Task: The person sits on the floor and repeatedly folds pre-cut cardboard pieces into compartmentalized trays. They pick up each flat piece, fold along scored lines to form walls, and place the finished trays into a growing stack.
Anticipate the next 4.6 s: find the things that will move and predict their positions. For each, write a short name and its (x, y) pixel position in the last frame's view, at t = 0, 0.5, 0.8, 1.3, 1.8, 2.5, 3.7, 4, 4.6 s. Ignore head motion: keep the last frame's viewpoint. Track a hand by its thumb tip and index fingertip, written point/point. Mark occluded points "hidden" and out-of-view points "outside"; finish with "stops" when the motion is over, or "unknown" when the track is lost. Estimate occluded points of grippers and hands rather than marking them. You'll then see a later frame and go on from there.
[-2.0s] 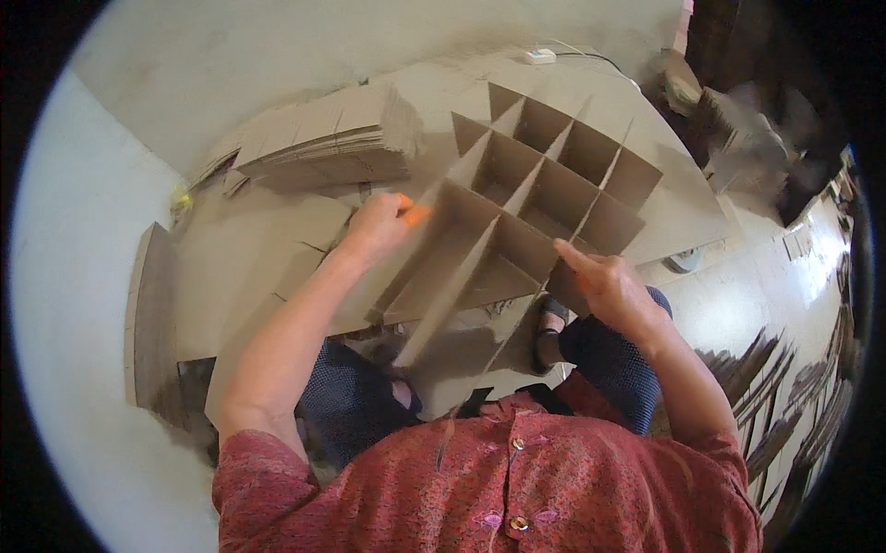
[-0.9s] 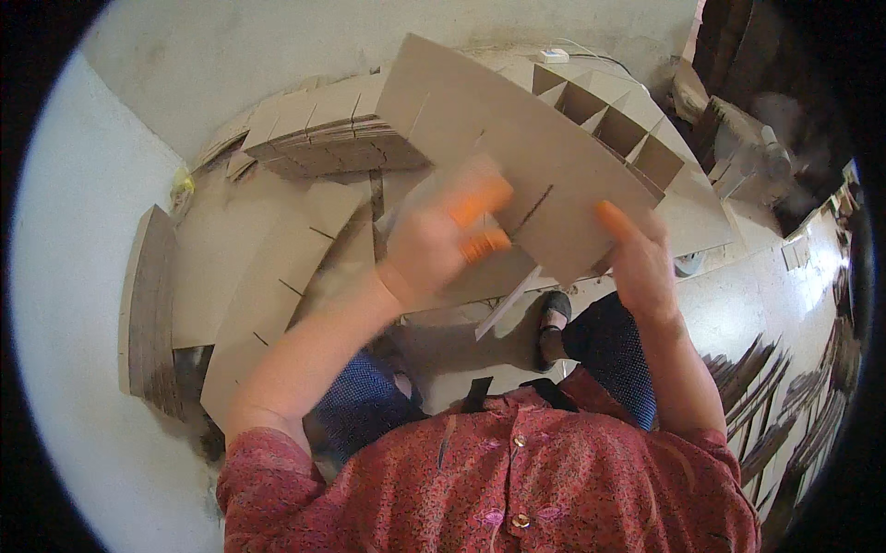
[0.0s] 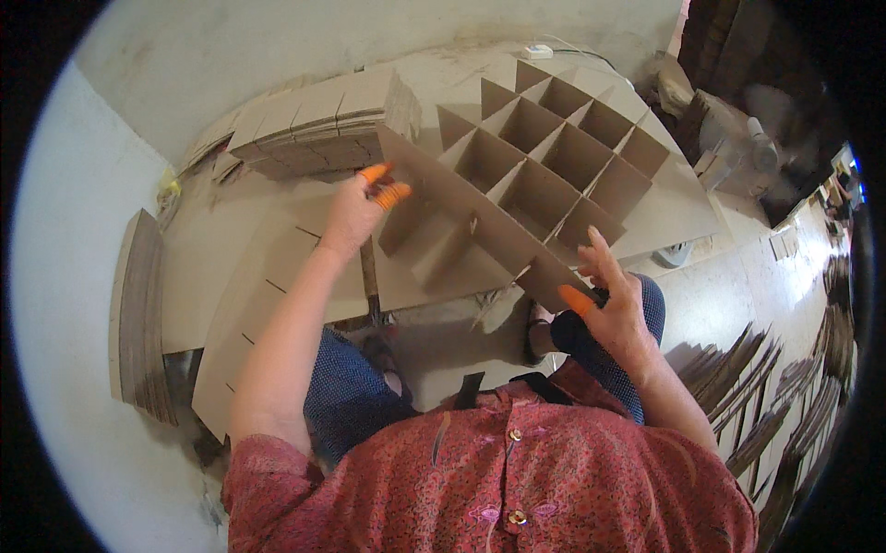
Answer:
cardboard divider grid: (540, 173) (537, 183) (545, 183) (607, 137) (646, 178) stops
short slotted cardboard strip: (478, 224) (485, 238) (507, 245) hidden hidden hidden hidden hidden hidden
short slotted cardboard strip: (310, 109) (310, 109) (310, 109) (310, 109) (310, 109) (304, 106) (415, 188) (470, 202) (468, 265)
long slotted cardboard strip: hidden hidden hidden hidden hidden hidden (343, 361) (402, 375) (457, 365)
left hand: (397, 189)/(389, 163) (417, 213)/(414, 182) (435, 217)/(430, 196) (487, 280)/(488, 261) (359, 135)/(347, 92) (357, 109)/(358, 100) (383, 268)/(374, 251) (439, 307)/(432, 295) (483, 311)/(481, 299)
right hand: (566, 286)/(585, 232) (557, 290)/(538, 244) (565, 230)/(588, 216) (639, 208)/(635, 158) (655, 251)/(652, 228) (574, 239)/(577, 207) (543, 285)/(534, 283) (568, 288)/(558, 278) (552, 313)/(554, 291)

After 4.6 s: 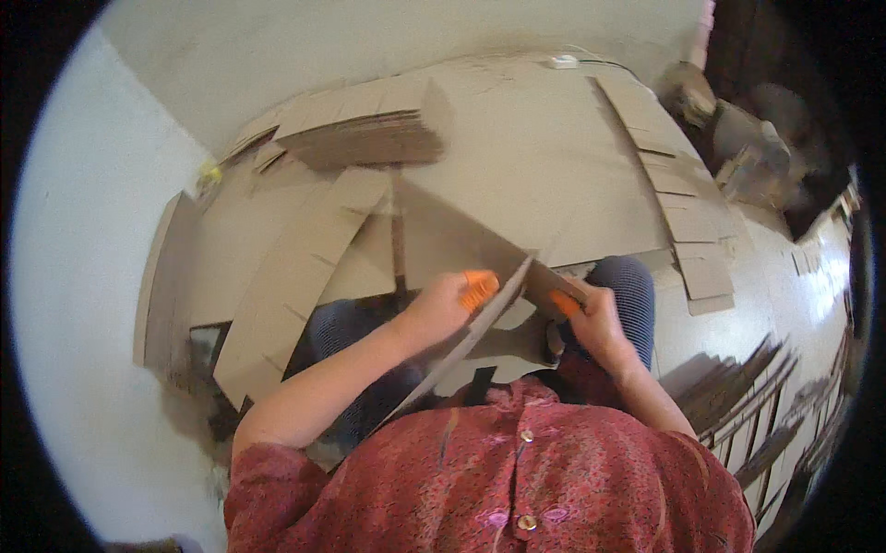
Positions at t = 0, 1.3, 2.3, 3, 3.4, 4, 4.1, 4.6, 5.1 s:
short slotted cardboard strip: (478, 246) (483, 227) (488, 228) (484, 229) (481, 230) (479, 232) (482, 231) (430, 191) (468, 209)
long slotted cardboard strip: (464, 339) (486, 333) (476, 313) (477, 313) (475, 314) (483, 340) (487, 344) (439, 354) (469, 352)
long slotted cardboard strip: (298, 276) (304, 265) (328, 220) (325, 220) (326, 220) (300, 267) (298, 264) (321, 297) (422, 321)
left hand: (490, 289)/(490, 280) (356, 247)/(333, 229) (352, 244)/(330, 226) (339, 246)/(324, 230) (336, 242)/(325, 230) (335, 239)/(328, 236) (337, 232)/(327, 234) (375, 218)/(368, 222) (467, 257)/(464, 259)
right hand: (555, 296)/(558, 277) (529, 277)/(535, 278) (516, 278)/(519, 278) (516, 280)/(518, 280) (513, 280)/(516, 278) (534, 283)/(533, 276) (545, 274)/(538, 263) (525, 240)/(515, 222) (544, 250)/(535, 242)

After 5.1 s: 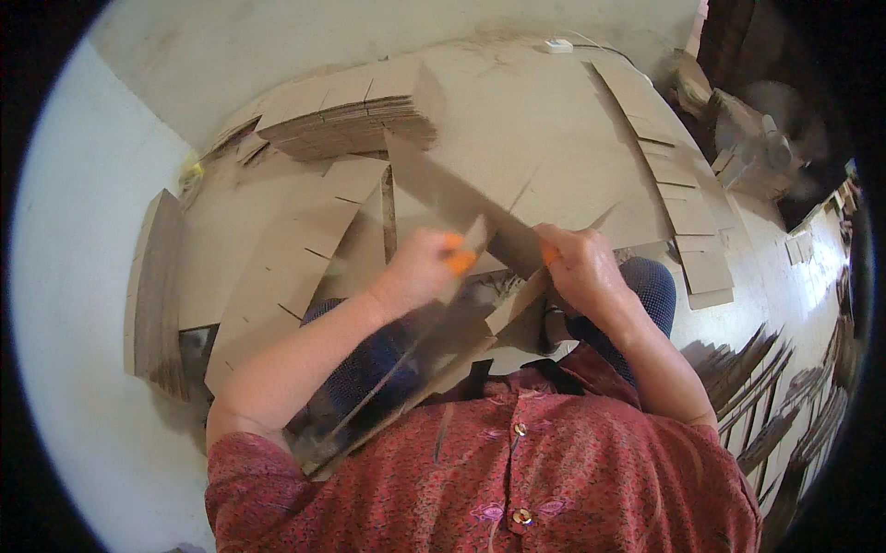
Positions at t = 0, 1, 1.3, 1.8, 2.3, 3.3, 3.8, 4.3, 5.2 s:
short slotted cardboard strip: (473, 210) (475, 197) (494, 218) (536, 156) (550, 124) hidden hidden (591, 148) (603, 156)
long slotted cardboard strip: (471, 353) (460, 348) (477, 333) (486, 285) (502, 240) (528, 241) (528, 241) (528, 241) (575, 268)
long slotted cardboard strip: (422, 325) (438, 307) (448, 300) (477, 250) (492, 209) (507, 207) (507, 207) (507, 207) (518, 230)
long slotted cardboard strip: (284, 270) (376, 310) (386, 293) (443, 227) (464, 197) (448, 198) (444, 200) (468, 182) (461, 200)
short slotted cardboard strip: (339, 91) (339, 91) (339, 91) (339, 91) (328, 96) (560, 129) (555, 135) (546, 169) (548, 188)
left hand: (468, 256)/(464, 258) (415, 210)/(413, 206) (434, 201)/(431, 201) (386, 118)/(369, 88) (369, 96)/(368, 92) (419, 222)/(421, 207) (413, 218)/(413, 204) (450, 205)/(448, 179) (505, 169)/(484, 153)
right hand: (550, 250)/(540, 241) (559, 246)/(548, 226) (566, 246)/(555, 231) (584, 168)/(582, 170) (587, 132)/(594, 107) (653, 207)/(646, 194) (643, 208)/(637, 196) (625, 230)/(621, 219) (622, 264)/(628, 239)

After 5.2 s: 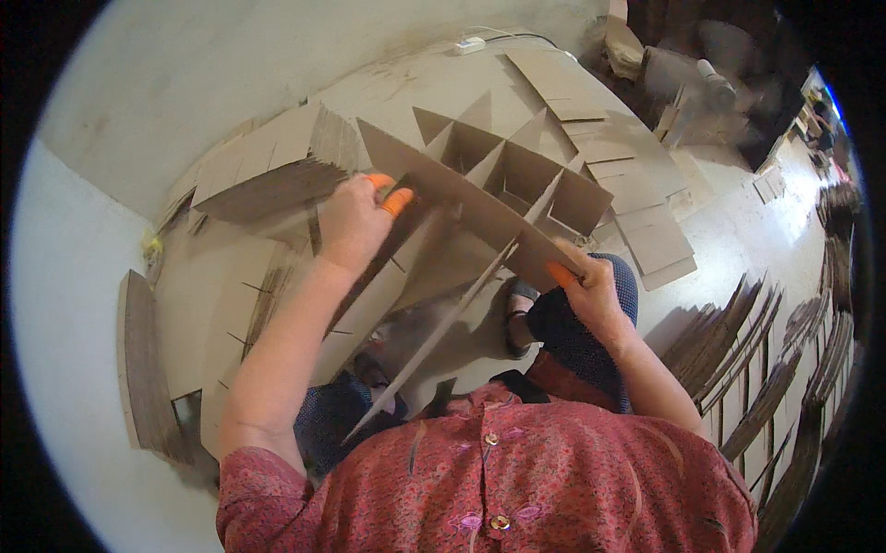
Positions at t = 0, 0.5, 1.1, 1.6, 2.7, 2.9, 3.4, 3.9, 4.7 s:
short slotted cardboard strip: (509, 159) (509, 166) (483, 121) hidden (479, 122) (483, 120) (483, 121) (488, 115) (484, 111)
long slotted cardboard strip: (464, 304) (470, 300) (436, 264) hidden (442, 265) (451, 265) (478, 243) (473, 227) (451, 233)
long slotted cardboard strip: (415, 270) (402, 277) (379, 240) hidden (389, 246) (396, 238) (404, 241) (400, 223) (381, 225)
long slotted cardboard strip: (374, 242) (355, 259) (332, 228) hidden (332, 223) (336, 228) (348, 218) (339, 216) (309, 251)
short slotted cardboard strip: (464, 205) (459, 225) (438, 165) hidden (444, 165) (448, 164) (454, 166) (457, 151) (447, 153)
short slotted cardboard strip: (257, 151) (257, 151) (246, 160) (391, 151) (397, 213) (405, 213) (415, 230) (419, 207) hidden
short slotted cardboard strip: hidden hidden hidden (236, 164) (236, 164) (236, 164) (236, 164) (241, 166) (241, 213)
cardboard divider grid: hidden (444, 240) (416, 197) (382, 272) (431, 189) (438, 189) (442, 193) (441, 186) (436, 178)
left hand: (409, 200)/(387, 189) (384, 215)/(372, 219) (281, 161)/(281, 151) (362, 207)/(342, 169) (384, 254)/(381, 233) (387, 261)/(395, 228) (343, 214)/(328, 201) (302, 167)/(289, 146) (355, 221)/(361, 198)
right hand: (555, 266)/(555, 239) (557, 270)/(525, 234) (527, 188)/(511, 156) (506, 181)/(494, 172) (511, 259)/(485, 220) (515, 265)/(489, 228) (520, 269)/(490, 237) (517, 228)/(493, 200) (460, 188)/(440, 194)

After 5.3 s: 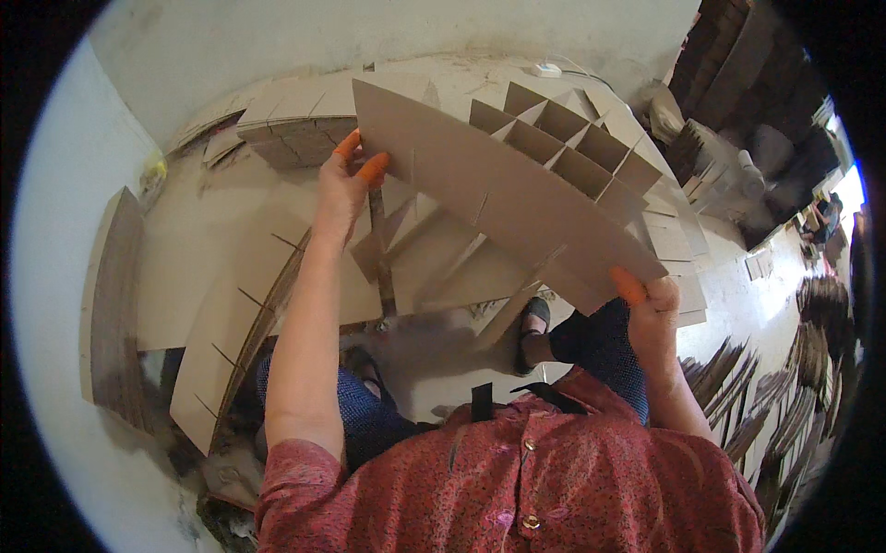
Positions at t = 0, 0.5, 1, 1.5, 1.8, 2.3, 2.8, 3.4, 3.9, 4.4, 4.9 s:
long slotted cardboard strip: (523, 301) (523, 301) (523, 301) (577, 228) (577, 230) (594, 220) (570, 257) hidden hidden hidden hidden
long slotted cardboard strip: (450, 263) (450, 263) (450, 263) (515, 193) (512, 193) (522, 194) (510, 213) hidden hidden hidden hidden
long slotted cardboard strip: (395, 228) (395, 228) (395, 228) (399, 227) (413, 218) (396, 223) (454, 187) hidden hidden hidden hidden
short slotted cardboard strip: (498, 194) (492, 230) (480, 221) (485, 233) (491, 238) (470, 238) (506, 255) hidden hidden hidden hidden
cardboard divider grid: (540, 173) (540, 173) (536, 189) (536, 192) (537, 196) (530, 192) (531, 201) (616, 169) (647, 194) (657, 195) (657, 195)
short slotted cardboard strip: (305, 100) (305, 100) (305, 100) (305, 100) (305, 100) (305, 100) (305, 100) (305, 100) (305, 100) (367, 71) (409, 61)
long slotted cardboard strip: (235, 332) (235, 332) (235, 332) (235, 332) (235, 332) (235, 332) (235, 332) (235, 332) (235, 332) (235, 318) (235, 309)
left hand: (383, 153)/(366, 133) (369, 180)/(362, 176) (382, 230)/(354, 202) (432, 275)/(432, 255) (417, 257)/(398, 224) (380, 246)/(371, 237) (404, 244)/(393, 225) (522, 310)/(521, 282) (491, 303)/(495, 282) (382, 122)/(381, 93) (406, 152)/(418, 126)
right hand: (620, 280)/(617, 267) (584, 306)/(583, 285) (577, 292)/(563, 252) (584, 290)/(568, 247) (581, 300)/(570, 260) (517, 257)/(501, 217) (568, 233)/(591, 201) (643, 233)/(638, 184) (644, 249)/(645, 234) (622, 236)/(627, 211) (535, 251)/(519, 234)

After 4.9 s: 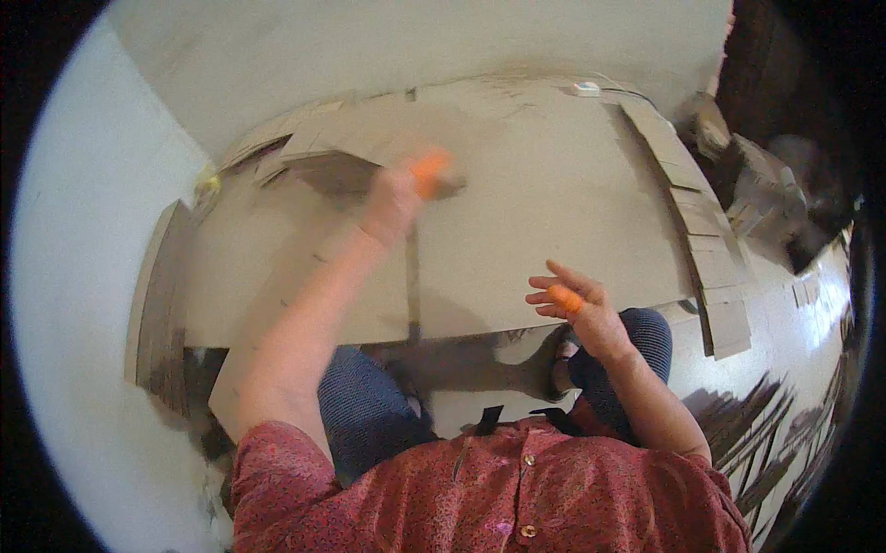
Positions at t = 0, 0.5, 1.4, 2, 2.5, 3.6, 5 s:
short slotted cardboard strip: (388, 138) (481, 258) (459, 242) (451, 272) (444, 248) (475, 285) (501, 282)
long slotted cardboard strip: (281, 319) (278, 320) (432, 388) (457, 393) (447, 416) (482, 410) (513, 408)
long slotted cardboard strip: hidden hidden (297, 321) (282, 316) (339, 398) (422, 417) (456, 408)
long slotted cardboard strip: hidden hidden hidden hidden (295, 286) (274, 314) (385, 353)
left hand: (432, 190)/(443, 165) (326, 298)/(300, 283) (478, 328)/(459, 328) (347, 287)/(331, 276) (395, 279)/(388, 262) (339, 271)/(331, 271) (433, 259)/(432, 255)
right hand: (553, 290)/(541, 271) (550, 317)/(546, 315) (552, 319)/(547, 312) (507, 296)/(507, 269) (533, 301)/(524, 285) (548, 319)/(523, 282) (566, 318)/(542, 285)

